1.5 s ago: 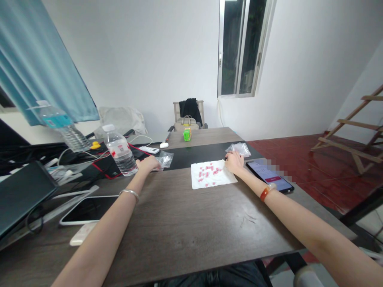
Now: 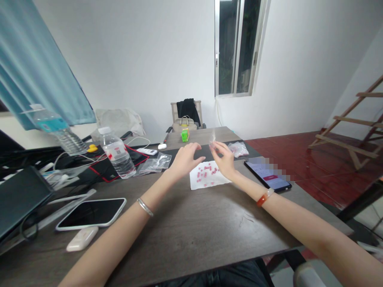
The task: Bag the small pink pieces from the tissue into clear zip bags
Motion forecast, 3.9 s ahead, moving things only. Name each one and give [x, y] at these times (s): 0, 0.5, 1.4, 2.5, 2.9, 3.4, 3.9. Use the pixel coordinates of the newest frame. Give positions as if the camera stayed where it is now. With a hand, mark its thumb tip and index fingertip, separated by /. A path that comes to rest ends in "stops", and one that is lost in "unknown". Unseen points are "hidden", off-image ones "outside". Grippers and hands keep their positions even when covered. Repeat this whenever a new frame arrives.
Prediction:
small clear zip bag: [212, 142] [210, 148] [209, 151] [205, 151] [205, 154] stops
left hand: [204, 158]/[201, 151] [204, 156]/[207, 152] [206, 158]/[206, 159] [203, 155]/[203, 159] [203, 157]/[204, 159] [206, 158]/[204, 161] [198, 153]/[198, 157]
right hand: [214, 149]/[210, 143] [208, 154]/[211, 154] [208, 154]/[207, 160] [208, 156]/[207, 160] [207, 157]/[208, 161] [208, 157]/[208, 162] [206, 160]/[207, 165]

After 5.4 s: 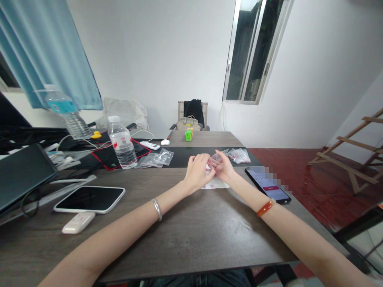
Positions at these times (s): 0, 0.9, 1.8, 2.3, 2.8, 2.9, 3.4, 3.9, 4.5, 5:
small clear zip bag: [215, 159] [209, 160] [197, 147] [160, 154] [161, 156] [166, 157] stops
small clear zip bag: hidden hidden hidden hidden hidden hidden [241, 153] [227, 145] [212, 143] [207, 149]
left hand: [213, 168]/[212, 164] [215, 179]/[207, 167] [196, 155]/[196, 159] [165, 160]/[164, 160] [165, 165]/[161, 163] [165, 165]/[161, 163] [163, 164]/[163, 162] [185, 151]/[181, 152] [210, 146]/[209, 148] [204, 149]/[203, 153]
right hand: [215, 149]/[217, 155] [205, 164]/[212, 156] [203, 153]/[207, 146] [166, 158]/[168, 154] [174, 164]/[174, 159] [183, 160]/[181, 156] [222, 153]/[224, 149] [228, 149]/[228, 147] [215, 143]/[215, 140] [209, 144]/[210, 141]

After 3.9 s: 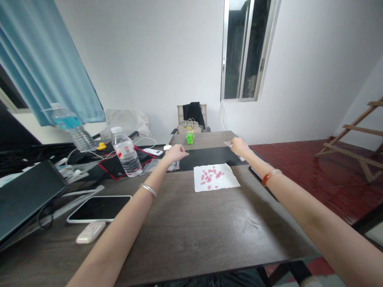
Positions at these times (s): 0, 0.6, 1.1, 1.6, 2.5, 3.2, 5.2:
small clear zip bag: [229, 144] [213, 144] [209, 151] [203, 150] [206, 149] [209, 142] hidden
left hand: [187, 155]/[184, 156] [211, 147]/[210, 150] [205, 151]/[205, 154] [205, 148]/[204, 151] [200, 144]/[201, 142] [203, 145]/[206, 137] [228, 183]/[219, 170]
right hand: [230, 148]/[229, 146] [216, 143]/[216, 141] [210, 145]/[211, 142] unknown

